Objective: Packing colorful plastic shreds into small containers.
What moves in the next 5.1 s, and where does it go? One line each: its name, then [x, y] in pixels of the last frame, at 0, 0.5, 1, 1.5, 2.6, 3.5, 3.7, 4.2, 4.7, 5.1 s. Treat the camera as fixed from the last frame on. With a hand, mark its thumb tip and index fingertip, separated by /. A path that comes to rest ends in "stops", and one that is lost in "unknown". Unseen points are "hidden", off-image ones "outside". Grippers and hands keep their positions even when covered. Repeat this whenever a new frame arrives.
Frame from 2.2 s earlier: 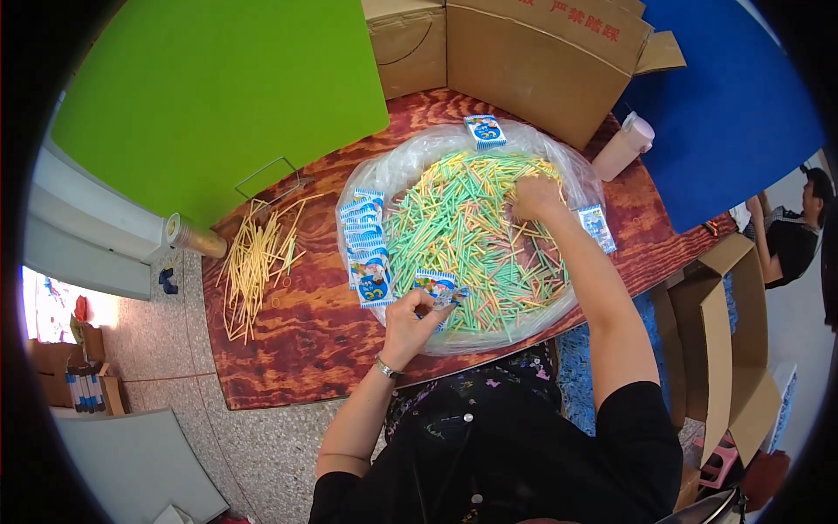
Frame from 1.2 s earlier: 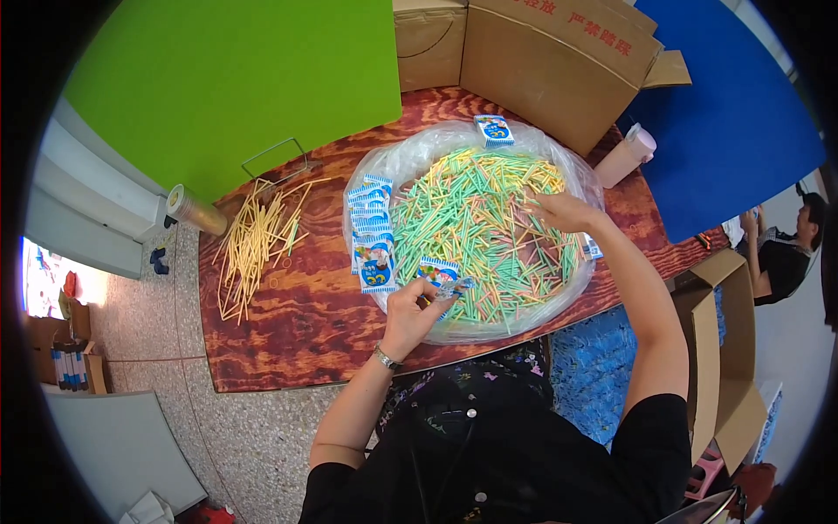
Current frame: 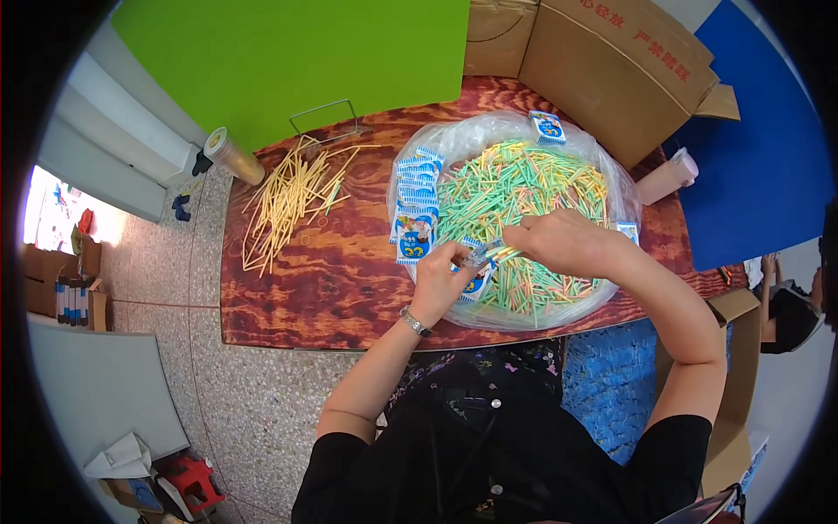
blue and white printed packet: [478, 257] [477, 255] [471, 250] [417, 244] stops
blue and white printed packet: [473, 279] [473, 279] [473, 279] [473, 279] [493, 260] [492, 265] [489, 262] [494, 258] [489, 259] [480, 251]
bunch of colorful sticks: [504, 250] [486, 244] hidden hidden hidden hidden hidden hidden hidden hidden
bunch of colorful sticks: hidden hidden hidden hidden hidden hidden hidden [581, 202] [582, 215] [573, 227]
left hand: [480, 265]/[467, 258] [486, 268]/[471, 252] [478, 266]/[466, 241] [411, 271]/[408, 249] [483, 278]/[481, 279] [492, 280]/[466, 282] [491, 278]/[464, 280] [489, 277]/[474, 281] [486, 280]/[478, 278] [481, 275]/[465, 267]
right hand: [525, 250]/[526, 241] [516, 244]/[511, 232] [498, 254]/[479, 228] [427, 228]/[430, 222] [502, 265]/[504, 255] [571, 176]/[567, 166] [570, 178]/[569, 175] [580, 197]/[574, 204] [583, 225]/[589, 224] [582, 233]/[583, 233]

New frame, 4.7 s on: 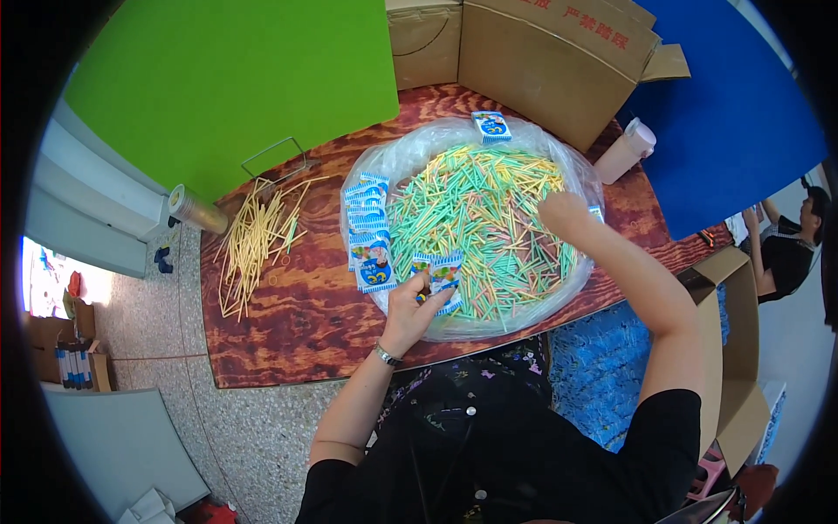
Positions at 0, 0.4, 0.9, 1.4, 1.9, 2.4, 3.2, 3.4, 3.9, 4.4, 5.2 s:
blue and white printed packet: [444, 272] [432, 267] [436, 267] [430, 275] [424, 261] [371, 262] [376, 273] stops
blue and white printed packet: hidden hidden [427, 299] [427, 299] [427, 299] [427, 299] [427, 275] [451, 268] [450, 272] stops
bunch of colorful sticks: [541, 210] [535, 223] [522, 220] [456, 252] [436, 245] hidden hidden hidden hidden hidden hidden
left hand: [446, 293]/[438, 292] [440, 289]/[423, 284] [438, 285]/[425, 276] [436, 282]/[426, 269] [438, 282]/[420, 261] [388, 291]/[385, 280] [429, 284]/[423, 274] [447, 282]/[438, 288] [449, 288]/[433, 291] [446, 289]/[423, 296] [449, 294]/[432, 300]
right hand: [543, 219]/[550, 216] [545, 227]/[547, 227] [520, 235]/[523, 235] [474, 262]/[478, 244] [460, 256]/[424, 218] [393, 258]/[391, 241] [443, 266]/[443, 254] [455, 265]/[459, 259] [530, 188]/[529, 169] [529, 181]/[529, 171] [544, 224]/[549, 220]

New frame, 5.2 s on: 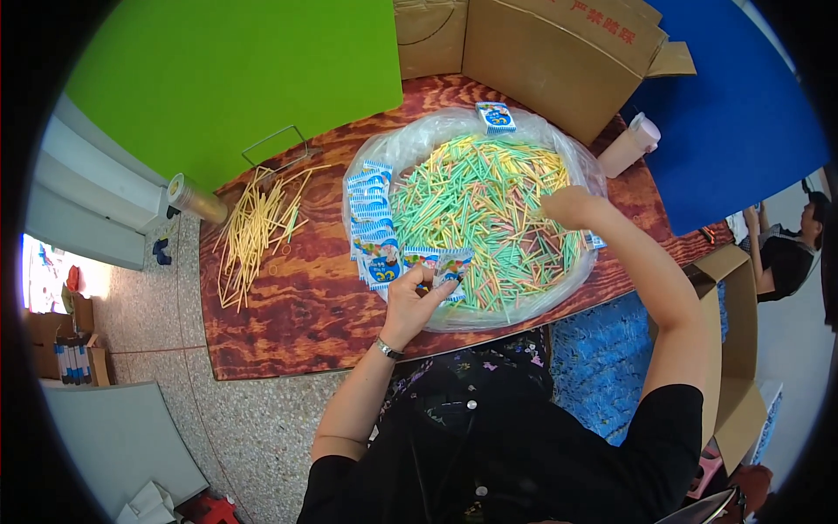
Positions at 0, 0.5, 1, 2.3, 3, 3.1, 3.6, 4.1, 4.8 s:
blue and white printed packet: [452, 266] [453, 263] [445, 267] [427, 262] [391, 264] [376, 265] stops
blue and white printed packet: hidden hidden hidden [405, 301] [405, 301] [405, 301] [413, 280] [422, 268] [466, 246]
bunch of colorful sticks: [543, 210] [531, 212] [504, 215] [430, 249] hidden hidden hidden hidden hidden
left hand: [453, 285]/[436, 290] [452, 280]/[441, 277] [442, 274]/[428, 273] [434, 269]/[423, 255] [401, 281]/[383, 260] [382, 283]/[366, 265] [391, 282]/[385, 266] [426, 273]/[410, 276] [450, 271]/[445, 279]
right hand: [548, 216]/[552, 213] [542, 235]/[549, 228] [502, 232]/[513, 229] [465, 245]/[450, 231] [411, 260]/[400, 248] [398, 260]/[392, 248] [434, 257]/[432, 239] [441, 255]/[435, 243] [461, 255]/[463, 242]

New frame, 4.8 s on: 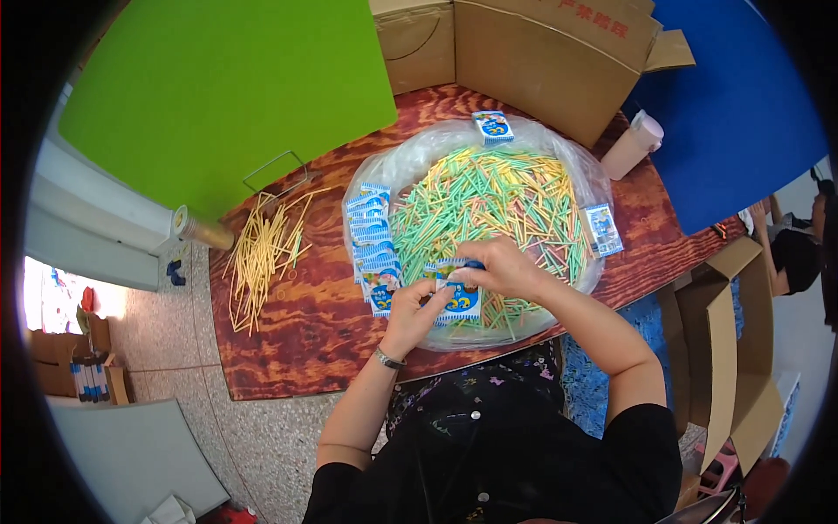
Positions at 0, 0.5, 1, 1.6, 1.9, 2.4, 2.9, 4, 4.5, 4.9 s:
blue and white printed packet: [452, 278] [456, 272] [455, 274] [453, 281] [446, 285] [434, 284] [432, 280] [423, 297] [377, 295] [381, 292]
bunch of colorful sticks: hidden hidden [508, 181] [535, 182] [547, 210] [523, 217] [460, 262] hidden hidden hidden
left hand: [451, 290]/[447, 298] [453, 295]/[437, 301] [454, 299]/[437, 303] [455, 300]/[440, 304] [455, 301]/[439, 309] [444, 293]/[430, 291] [445, 285]/[430, 289] [447, 294]/[433, 272] [391, 312]/[381, 297] [401, 309]/[395, 296]
right hand: [459, 275]/[461, 262] [516, 173]/[512, 167] [507, 185]/[517, 180] [535, 191]/[540, 194] [551, 222]/[554, 215] [536, 229]/[545, 219] [477, 274]/[484, 254] [456, 289]/[437, 276] [400, 277]/[404, 266] [449, 282]/[452, 264]

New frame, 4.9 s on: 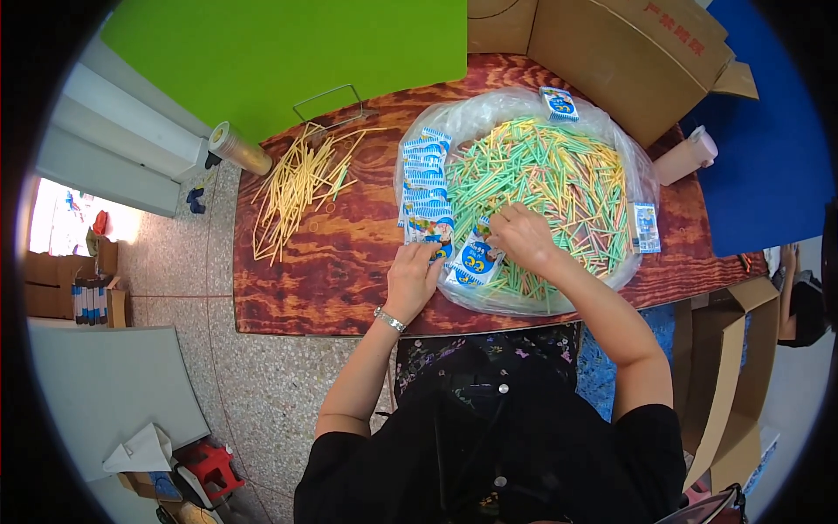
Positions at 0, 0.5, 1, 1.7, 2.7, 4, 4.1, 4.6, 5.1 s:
blue and white printed packet: [477, 254] [483, 248] [503, 251] [501, 246] [500, 251] [497, 255] [499, 256] [502, 254] [501, 244]
bunch of colorful sticks: hidden hidden hidden [575, 164] [582, 168] [588, 224] [587, 228] [580, 215] [557, 219]
left hand: [440, 262]/[437, 247] [476, 252]/[468, 247] [497, 256]/[487, 259] [497, 259]/[478, 260] [498, 264]/[480, 265] [498, 267]/[484, 264] [499, 268]/[485, 265] [500, 268]/[486, 266] [499, 255]/[484, 248]
right hand: [492, 245]/[500, 227] [502, 236]/[503, 225] [524, 255]/[521, 243] [565, 173]/[565, 170] [582, 169]/[588, 171] [597, 228]/[601, 231] [597, 230]/[601, 233] [593, 236]/[597, 235] [559, 241]/[559, 225]

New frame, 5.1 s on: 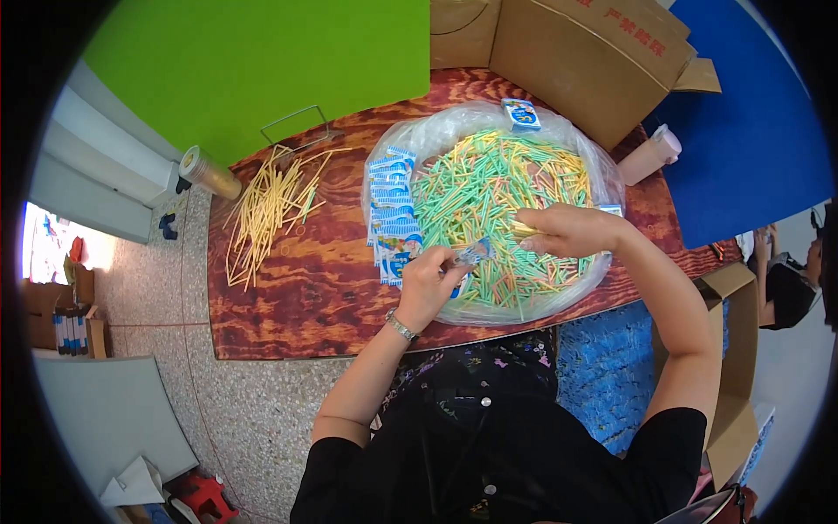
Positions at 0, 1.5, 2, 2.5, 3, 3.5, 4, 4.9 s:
blue and white printed packet: [469, 257] [436, 260] [398, 257] stops
blue and white printed packet: hidden [443, 284] [443, 284] [443, 284] [449, 275] [469, 262] [479, 261] [474, 266]
left hand: [468, 268]/[452, 262] [439, 285]/[425, 254] [410, 282]/[408, 264] [428, 279]/[424, 261] [439, 282]/[430, 259] [464, 276]/[451, 284] [468, 279]/[452, 280] [468, 281]/[448, 286]
right hand: [526, 249]/[525, 234] [460, 255]/[446, 236] [449, 261]/[453, 241] [467, 260]/[467, 253] [474, 266]/[467, 256] [476, 267]/[471, 253] [540, 160]/[539, 150] [558, 195]/[555, 199]

